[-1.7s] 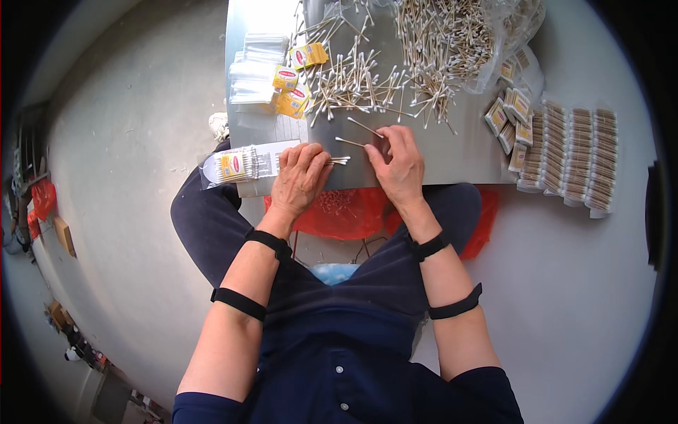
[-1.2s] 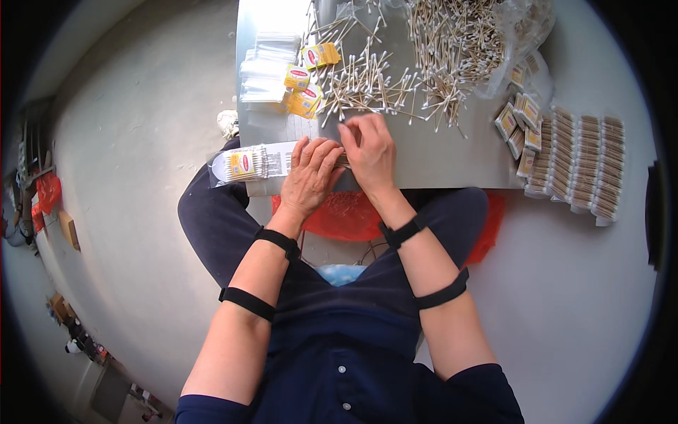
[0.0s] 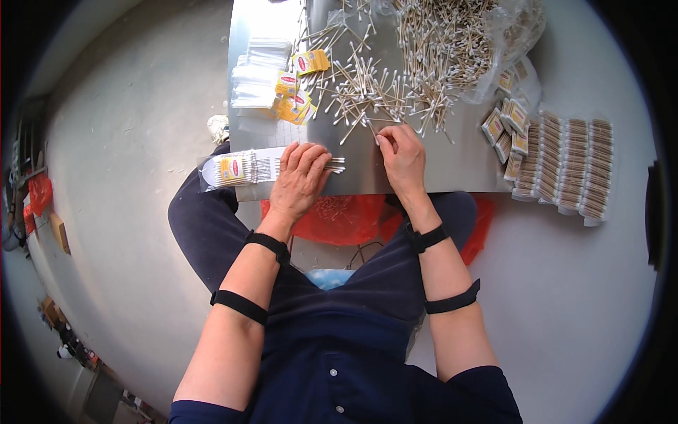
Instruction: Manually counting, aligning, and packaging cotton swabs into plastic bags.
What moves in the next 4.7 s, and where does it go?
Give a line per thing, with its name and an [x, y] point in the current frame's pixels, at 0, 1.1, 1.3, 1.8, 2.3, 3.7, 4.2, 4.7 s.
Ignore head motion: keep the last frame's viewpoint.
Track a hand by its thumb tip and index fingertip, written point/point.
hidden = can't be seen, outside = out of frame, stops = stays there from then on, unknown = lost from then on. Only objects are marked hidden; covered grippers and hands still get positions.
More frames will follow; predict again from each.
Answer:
right hand: [379, 137]/[384, 135] [352, 143]/[362, 141] [366, 154]/[375, 149] [361, 162]/[368, 149] [373, 137]/[377, 131] [373, 115]/[378, 116] [369, 139]/[372, 140] [372, 152]/[375, 151]

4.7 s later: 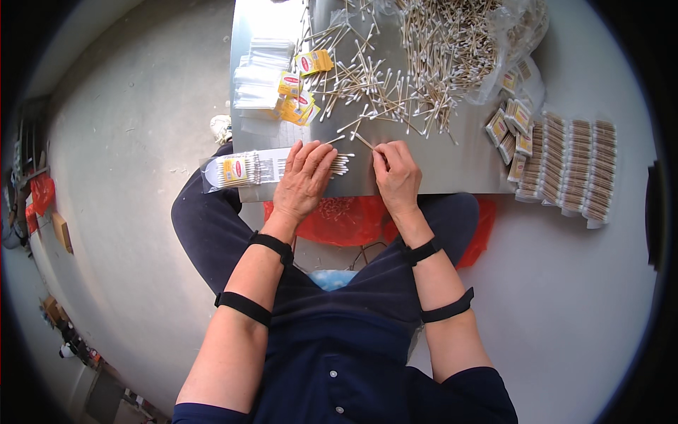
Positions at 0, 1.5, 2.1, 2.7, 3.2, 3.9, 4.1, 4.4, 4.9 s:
wooden cotton swab: hidden hidden [339, 142] [338, 143] [349, 144] [375, 144] [360, 136] [338, 143] hidden
left hand: [327, 173]/[335, 148] [324, 176]/[340, 156] [327, 175]/[339, 151] [328, 177]/[336, 151] [330, 176]/[340, 151] [324, 175]/[335, 151] [326, 175]/[337, 151] [326, 175]/[336, 151] [319, 185]/[300, 131]
right hand: [375, 154]/[378, 152] [315, 133]/[316, 128] [369, 148]/[370, 143] [360, 161]/[364, 156] [366, 158]/[371, 153] [382, 163]/[380, 165] [374, 149]/[377, 151] [379, 138]/[379, 133] [340, 150]/[335, 142]

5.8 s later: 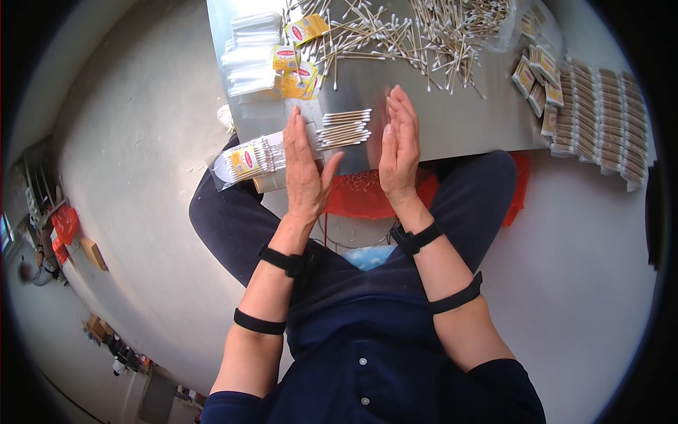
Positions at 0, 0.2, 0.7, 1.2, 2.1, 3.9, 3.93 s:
left hand: [341, 153]/[300, 114] [349, 141]/[309, 101] [338, 158]/[291, 118] [333, 160]/[290, 117] [324, 119]/[298, 91] [321, 194]/[321, 180] [321, 193]/[321, 179]
right hand: [391, 124]/[388, 100] [372, 118]/[363, 94] [357, 134]/[359, 124] [350, 150]/[352, 144] [372, 109]/[362, 87] unknown

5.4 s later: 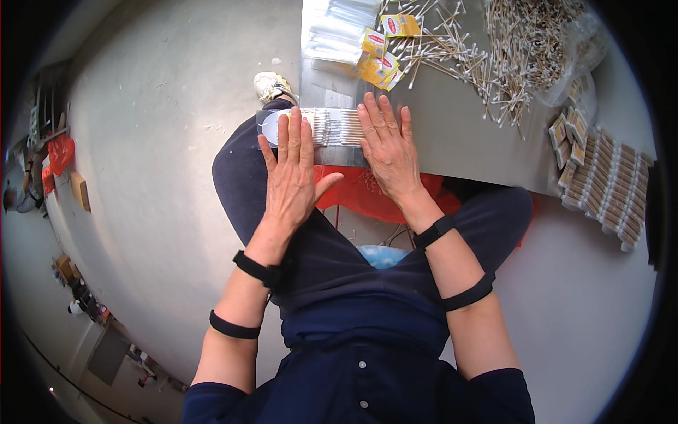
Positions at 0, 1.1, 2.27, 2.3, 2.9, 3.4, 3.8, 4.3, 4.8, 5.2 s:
bunch of cotton swabs: hidden [333, 130] [344, 128] [342, 128] [339, 129] [309, 131] [308, 129] [304, 129] [302, 127] [297, 129]
left hand: [340, 176]/[306, 120] [330, 164]/[307, 113] [271, 112]/[284, 107] [272, 112]/[285, 108] [271, 115]/[288, 109] [268, 120]/[285, 111] [291, 117]/[289, 107] [294, 127]/[297, 118] [294, 126]/[296, 117] [301, 126]/[304, 118]

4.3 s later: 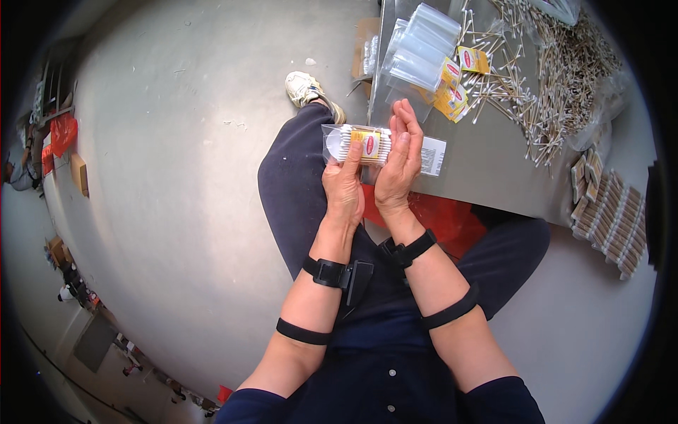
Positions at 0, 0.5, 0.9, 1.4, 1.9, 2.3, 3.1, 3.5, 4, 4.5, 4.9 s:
clear swab bag with yellow label: [358, 145] [360, 143] [359, 143] [352, 141] stops
left hand: [355, 141]/[353, 130] [355, 140]/[353, 130] [362, 141]/[361, 132] [349, 136]/[349, 127] [346, 135]/[346, 125] stops
right hand: [407, 132]/[399, 107] [407, 130]/[399, 106] [403, 129]/[394, 104] [405, 164]/[396, 145] [416, 148]/[395, 133] [403, 134]/[381, 125] [414, 134]/[379, 138] [414, 145]/[387, 130] [407, 163]/[397, 136] [396, 157]/[395, 132] [400, 143]/[399, 124]

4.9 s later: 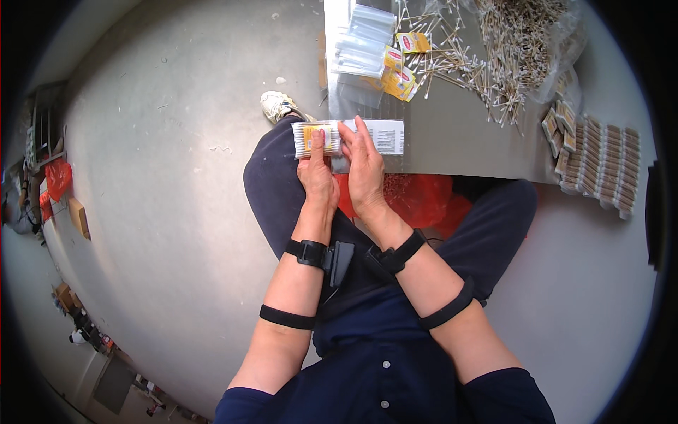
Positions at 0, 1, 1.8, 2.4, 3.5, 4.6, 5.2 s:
clear swab bag with yellow label: [318, 139] [315, 138] [311, 139] [314, 138] [342, 139] [457, 129] [460, 127]
left hand: [312, 131]/[315, 125] [308, 133]/[313, 124] [310, 131]/[313, 125] [306, 128]/[308, 118] [300, 139]/[318, 114] [451, 129]/[452, 122] [454, 129]/[456, 123]
right hand: [360, 131]/[359, 117] [366, 130]/[348, 130] [371, 115]/[340, 127] [362, 111]/[344, 124] [347, 164]/[370, 130] [466, 139]/[473, 128] [467, 130]/[473, 129]

